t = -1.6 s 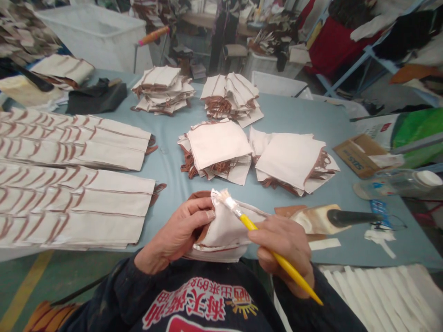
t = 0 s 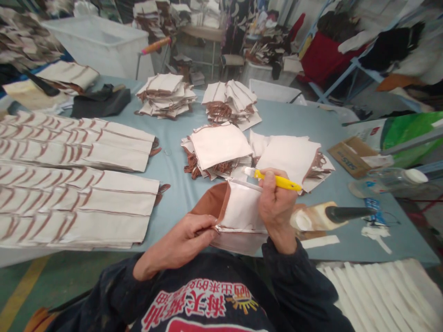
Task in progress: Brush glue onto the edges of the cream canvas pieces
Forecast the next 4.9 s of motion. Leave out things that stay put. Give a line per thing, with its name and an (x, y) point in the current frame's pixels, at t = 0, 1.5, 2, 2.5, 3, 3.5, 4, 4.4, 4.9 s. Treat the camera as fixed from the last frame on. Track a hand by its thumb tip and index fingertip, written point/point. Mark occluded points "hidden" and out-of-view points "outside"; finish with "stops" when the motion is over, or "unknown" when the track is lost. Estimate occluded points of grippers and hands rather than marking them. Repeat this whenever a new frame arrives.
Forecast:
yellow-handled glue brush: (273, 179) (277, 210) (289, 199) (281, 206) (291, 203) (276, 198) (299, 191) (306, 200) (308, 248)
cream canvas piece with brown trim: (232, 214) (222, 200) (239, 211) (241, 221) (239, 227) (240, 228) (255, 222) (250, 247) (232, 227)
left hand: (220, 231)/(216, 244) (224, 209)/(227, 220) (234, 201)/(231, 208) (235, 220)/(217, 217) (231, 219)/(213, 218) (235, 222)/(218, 222) (227, 224)/(226, 229) (241, 245)/(236, 258) (235, 236)/(235, 251)
right hand: (270, 172)/(261, 173) (277, 199)/(263, 210) (290, 191)/(275, 200) (282, 207)/(266, 211) (281, 201)/(266, 204) (270, 198)/(260, 192) (298, 186)/(284, 184) (303, 196)/(288, 194) (300, 236)/(283, 243)

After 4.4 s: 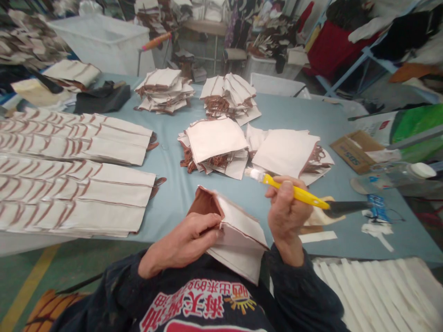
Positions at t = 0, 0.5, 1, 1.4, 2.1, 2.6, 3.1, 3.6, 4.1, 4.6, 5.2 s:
yellow-handled glue brush: (287, 188) (280, 233) (277, 211) (275, 207) (277, 200) (290, 223) (271, 206) (267, 223) (247, 206) (276, 198) (276, 219)
cream canvas piece with brown trim: (230, 234) (216, 216) (214, 201) (217, 194) (231, 219) (231, 230) (233, 238) (228, 239) (218, 241) (231, 225) (213, 227)
left hand: (221, 231)/(215, 244) (218, 224)/(218, 238) (219, 212)/(221, 222) (222, 205)/(220, 217) (225, 204)/(224, 211) (227, 211)/(226, 217) (224, 214)/(229, 217) (217, 214)/(223, 214) (215, 222)/(219, 219) (205, 227)/(208, 231) (199, 234)/(204, 243)
right hand: (283, 184)/(271, 183) (274, 222)/(258, 229) (269, 205)/(257, 211) (270, 198)/(256, 207) (277, 194)/(263, 203) (272, 217)/(258, 219) (266, 204)/(254, 207) (261, 222)/(248, 223) (243, 209)/(233, 203) (270, 194)/(262, 191) (278, 207)/(262, 216)

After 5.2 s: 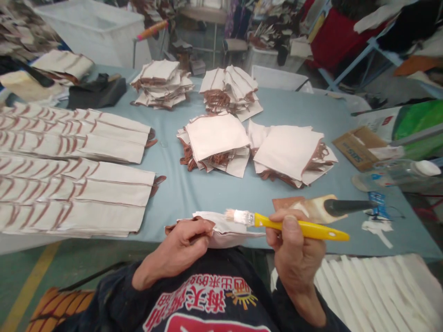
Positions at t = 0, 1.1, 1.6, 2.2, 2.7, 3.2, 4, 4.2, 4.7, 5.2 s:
yellow-handled glue brush: (285, 225) (284, 228) (283, 209) (264, 194) (287, 203) (276, 208) (263, 217) (282, 216) (252, 229) (279, 221)
cream canvas piece with brown trim: (216, 231) (221, 206) (221, 200) (222, 198) (231, 213) (227, 216) (222, 212) (225, 210) (215, 201) (213, 201)
left hand: (202, 237)/(208, 248) (214, 218)/(220, 231) (215, 212)/(223, 222) (216, 210)/(224, 221) (223, 206)/(215, 213) (219, 205)/(222, 210) (217, 201)/(213, 203) (215, 199)/(216, 202) (213, 208)/(213, 217) (204, 211)/(205, 226)
right hand: (287, 212)/(270, 221) (279, 219)/(264, 228) (274, 201)/(260, 214) (276, 182)/(262, 195) (288, 193)/(272, 200) (269, 199)/(259, 206) (254, 212)/(244, 214) (270, 217)/(256, 213) (240, 223)/(228, 225) (274, 218)/(255, 216)

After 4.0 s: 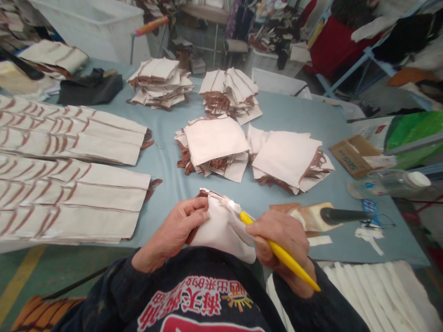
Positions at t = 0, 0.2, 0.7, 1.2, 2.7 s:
yellow-handled glue brush: (267, 242) (287, 242) (255, 256) (284, 248) (267, 220)
cream canvas piece with brown trim: (221, 227) (224, 224) (214, 214) (212, 214) (216, 207)
left hand: (216, 215)/(212, 216) (214, 213)/(215, 215) (212, 221)/(211, 231) (202, 224)/(203, 241) (208, 229)/(227, 225)
right hand: (257, 236)/(245, 235) (275, 244)/(258, 235) (243, 251)/(229, 247) (279, 245)/(258, 238) (270, 207)/(256, 221)

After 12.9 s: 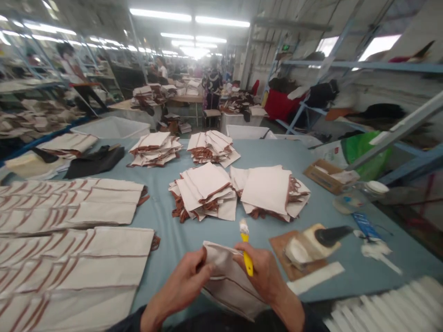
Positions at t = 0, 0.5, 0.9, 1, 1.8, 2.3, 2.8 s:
yellow-handled glue brush: (246, 247) (320, 267) (325, 261) (325, 257) (318, 248) (283, 243) (240, 237)
cream canvas piece with brown trim: (232, 279) (219, 273) (225, 265) (225, 262) (224, 257) (221, 239) (221, 239)
left hand: (214, 266)/(206, 277) (225, 262)/(208, 276) (238, 249)/(220, 264) (238, 247)/(219, 263) (232, 238)/(217, 255) (234, 217)/(231, 217) (236, 223)/(249, 229)
right hand: (232, 255)/(231, 253) (340, 265)/(319, 266) (347, 254)/(334, 264) (340, 248)/(331, 260) (327, 240)/(325, 256) unknown

